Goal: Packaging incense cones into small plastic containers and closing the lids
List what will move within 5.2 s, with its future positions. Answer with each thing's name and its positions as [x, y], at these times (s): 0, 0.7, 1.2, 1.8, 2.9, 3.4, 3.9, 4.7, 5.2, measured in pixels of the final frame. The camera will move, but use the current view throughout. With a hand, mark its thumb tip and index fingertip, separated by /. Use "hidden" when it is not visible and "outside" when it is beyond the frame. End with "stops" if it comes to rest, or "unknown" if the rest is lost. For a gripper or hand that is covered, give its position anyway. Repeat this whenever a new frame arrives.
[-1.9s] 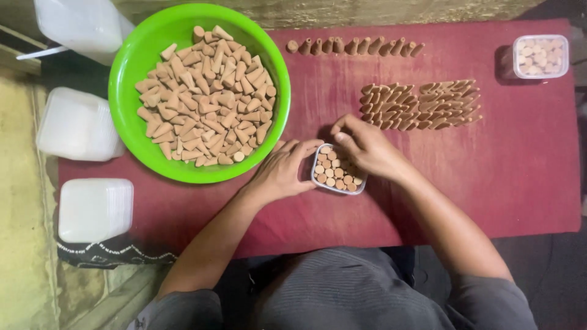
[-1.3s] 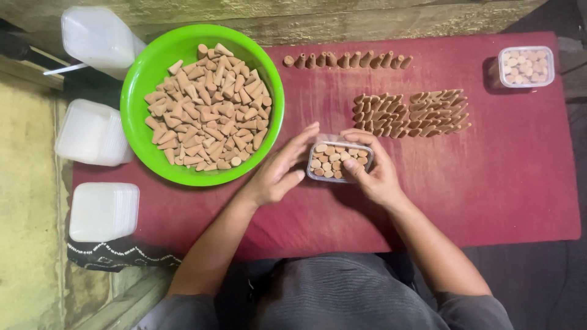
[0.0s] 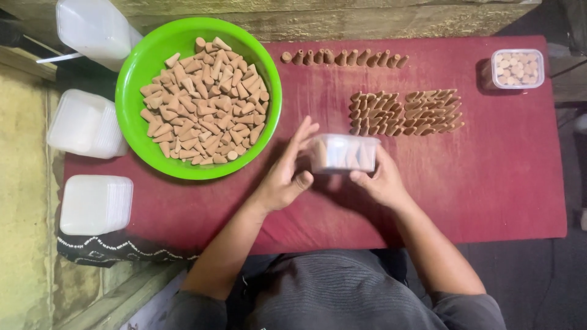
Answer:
small clear plastic container of incense cones: [345, 154] [335, 160] [343, 152] [339, 131] [328, 150] [329, 140] [326, 141] [331, 142] [324, 144]
left hand: [310, 180]/[307, 118] [317, 155]/[317, 126] [316, 153]/[311, 113] [313, 135]/[300, 94] [315, 150]/[306, 127] [326, 142]/[322, 109] [322, 138]/[318, 112] [311, 139]/[322, 113] [306, 131]/[321, 122]
right hand: [346, 175]/[355, 145] [369, 143]/[346, 117] [393, 139]/[367, 103] [382, 118]/[360, 89] [340, 159]/[340, 152] [335, 145]/[342, 114] [341, 150]/[341, 112] [334, 150]/[342, 110] [342, 148]/[341, 112]

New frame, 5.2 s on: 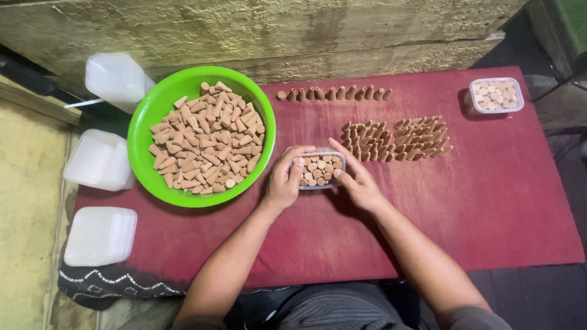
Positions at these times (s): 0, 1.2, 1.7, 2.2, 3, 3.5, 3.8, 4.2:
clear plastic lid: [93, 237] [93, 237] [93, 237] [92, 237] [110, 220] [265, 164] [324, 139] [328, 157]
left hand: [300, 157]/[314, 148] [248, 218]/[246, 232] [103, 290]/[61, 299] [118, 256]/[38, 262] [127, 249]/[38, 259] [177, 228]/[194, 208] [317, 148]/[288, 97] [316, 143]/[330, 119]
right hand: [336, 173]/[332, 140] [323, 189]/[331, 193] [173, 222]/[163, 219] [117, 241]/[55, 250] [134, 237]/[60, 221] [266, 212]/[239, 138] [348, 142]/[320, 122] [347, 156]/[339, 143]

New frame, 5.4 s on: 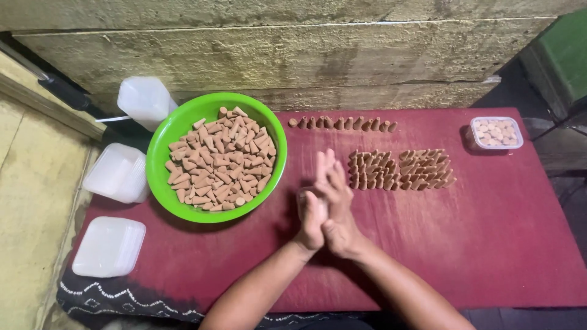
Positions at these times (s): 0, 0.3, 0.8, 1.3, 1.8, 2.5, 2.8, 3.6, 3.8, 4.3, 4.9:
clear plastic lid: [323, 197] [364, 204] [333, 195] [330, 206] [328, 203] [328, 203] [330, 202] [332, 207] [331, 209] [331, 207] [325, 196]
left hand: [325, 200]/[324, 159] [371, 222]/[375, 190] [340, 190]/[342, 171] [329, 181]/[329, 189] [335, 186]/[334, 188] [334, 186]/[336, 185] [337, 185]/[340, 183] [333, 185]/[331, 188] [336, 187]/[332, 190] [334, 179]/[329, 186] [314, 169]/[315, 175]
right hand: [327, 223]/[315, 179] [399, 178]/[380, 178] [350, 182]/[348, 177] [357, 181]/[342, 185] [346, 187]/[342, 188] [352, 186]/[351, 187] [345, 188]/[348, 181] [345, 188]/[344, 191] [346, 187]/[342, 193] [347, 189]/[344, 198] [353, 182]/[347, 188]

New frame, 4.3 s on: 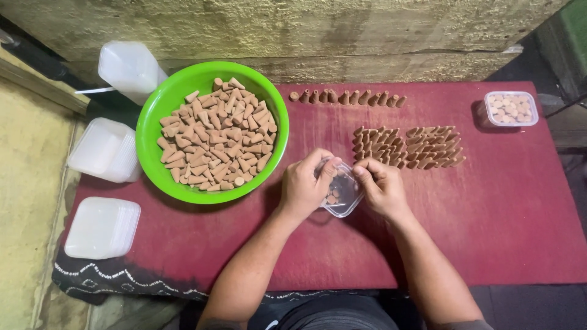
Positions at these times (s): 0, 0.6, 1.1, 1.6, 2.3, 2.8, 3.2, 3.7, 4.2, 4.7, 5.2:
clear plastic lid: [338, 188] [331, 177] [336, 171] [337, 183] [335, 176] [336, 179] [337, 175] [338, 170] [333, 166] stops
left hand: [341, 159]/[335, 165] [319, 147]/[320, 154] [335, 162]/[333, 162] [340, 167]/[334, 167] [334, 159]/[329, 162] [335, 162]/[329, 164] [333, 158]/[329, 161] [329, 154]/[326, 159] [323, 153]/[320, 156] stops
right hand: [353, 168]/[349, 177] [360, 161]/[353, 167] [359, 157]/[362, 154] [365, 159]/[358, 171] [366, 159]/[355, 166] [364, 158]/[352, 168] [362, 160]/[357, 170] [370, 156]/[359, 166] [365, 162]/[359, 165] [356, 161]/[358, 152] [356, 166]/[356, 168]

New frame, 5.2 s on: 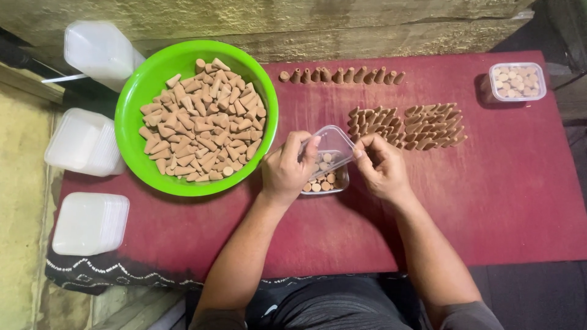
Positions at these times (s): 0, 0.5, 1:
clear plastic lid: [327, 152] [323, 146] [331, 173]
left hand: [322, 139]/[314, 142] [310, 135]/[308, 139] [344, 162]/[344, 174]
right hand: [353, 151]/[353, 152] [362, 145]/[353, 138] [373, 143]/[359, 156]

